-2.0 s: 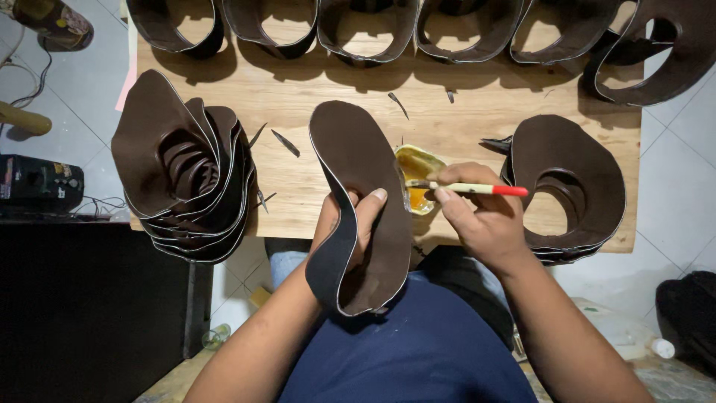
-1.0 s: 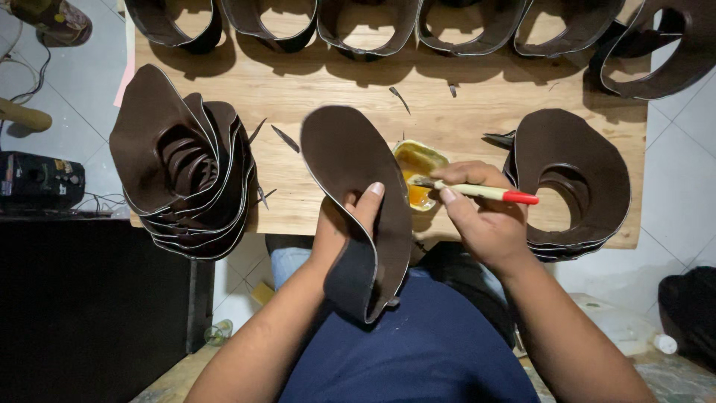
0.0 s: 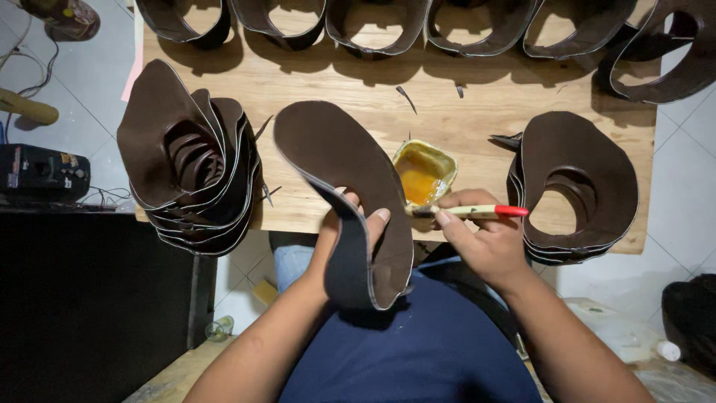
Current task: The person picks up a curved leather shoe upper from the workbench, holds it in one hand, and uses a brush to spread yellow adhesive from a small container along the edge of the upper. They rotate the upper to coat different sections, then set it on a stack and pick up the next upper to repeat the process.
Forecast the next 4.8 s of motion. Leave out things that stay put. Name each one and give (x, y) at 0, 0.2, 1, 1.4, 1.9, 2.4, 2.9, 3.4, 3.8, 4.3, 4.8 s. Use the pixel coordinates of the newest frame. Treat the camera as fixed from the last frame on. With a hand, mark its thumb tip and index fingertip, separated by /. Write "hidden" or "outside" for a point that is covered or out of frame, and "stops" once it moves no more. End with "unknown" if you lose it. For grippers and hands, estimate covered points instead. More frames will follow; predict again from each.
brown and black leather shoe upper: (350, 201) (354, 206) (348, 195) (352, 200) (333, 207) (340, 212) (339, 218) (349, 228) (327, 231) (356, 260) (343, 262)
cream brush with red tip: (468, 210) (461, 210) (450, 223) (442, 232) (449, 234) (443, 239) (463, 223) (443, 239) (445, 236) (439, 236) (446, 241)
left hand: (385, 213)/(377, 214) (388, 213)/(381, 216) (381, 203)/(380, 211) (383, 201)/(378, 217) (375, 193)/(387, 193) (377, 195)/(388, 194) (379, 201)/(386, 194) (383, 198)/(393, 192) (378, 214)/(387, 203) (380, 203)/(384, 184) (379, 216)/(390, 203)
right hand: (446, 217)/(444, 203) (442, 216)/(440, 202) (430, 225)/(432, 208) (422, 231)/(423, 214) (424, 229)/(428, 214) (424, 240)/(426, 225) (437, 228)/(440, 211) (423, 237)/(425, 224) (426, 236)/(427, 222) (420, 241)/(421, 230) (423, 241)/(425, 228)

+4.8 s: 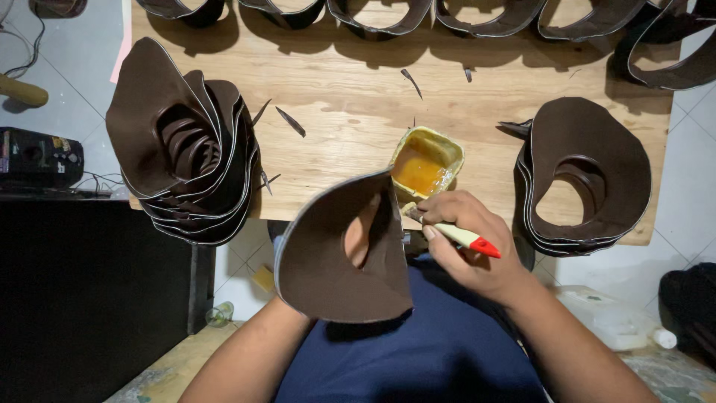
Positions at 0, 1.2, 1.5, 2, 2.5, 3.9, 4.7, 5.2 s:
brown and black leather shoe upper: (345, 252) (342, 235) (351, 232) (346, 239) (310, 218) (344, 212) (349, 216) (364, 225)
cream brush with red tip: (451, 232) (450, 217) (440, 227) (452, 226) (445, 220) (491, 183) (473, 198) (456, 200)
left hand: (381, 205)/(392, 192) (385, 219)/(377, 178) (384, 214)/(381, 172) (382, 213)/(374, 170) (375, 207)/(379, 174) (380, 194)/(381, 166) (393, 193)/(395, 168) (390, 194)/(399, 175)
right hand: (428, 232)/(430, 219) (430, 225)/(431, 207) (424, 227)/(426, 216) (431, 226)/(431, 212) (428, 222)/(429, 205) (465, 192)/(466, 179) (443, 209)/(445, 197) (435, 202)/(442, 186)

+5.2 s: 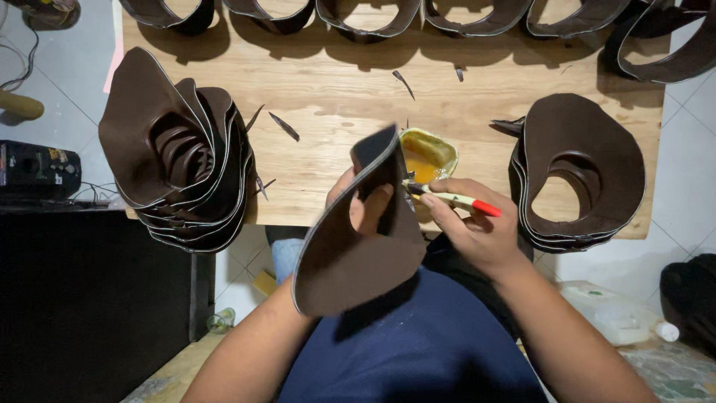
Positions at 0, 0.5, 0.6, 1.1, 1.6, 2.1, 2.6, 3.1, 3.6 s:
brown and black leather shoe upper: (360, 227) (339, 229) (347, 233) (374, 235) (373, 231) (381, 234) (370, 221) (377, 221) (396, 231)
cream brush with red tip: (452, 199) (476, 190) (472, 191) (457, 204) (463, 207) (453, 212) (470, 195) (471, 201) (473, 204)
left hand: (385, 196)/(394, 176) (386, 197)/(378, 173) (385, 191)/(381, 171) (397, 184)/(387, 155) (393, 181)/(386, 161) (393, 186)/(383, 159) (386, 186)/(389, 181) (393, 186)/(392, 177) (396, 183)/(393, 170)
right hand: (431, 202)/(437, 186) (447, 193)/(452, 183) (445, 198)/(449, 184) (434, 208)/(437, 195) (438, 209)/(443, 196) (431, 216)/(434, 205) (450, 199)/(455, 185) (445, 206)/(449, 192) (445, 212)/(444, 198)

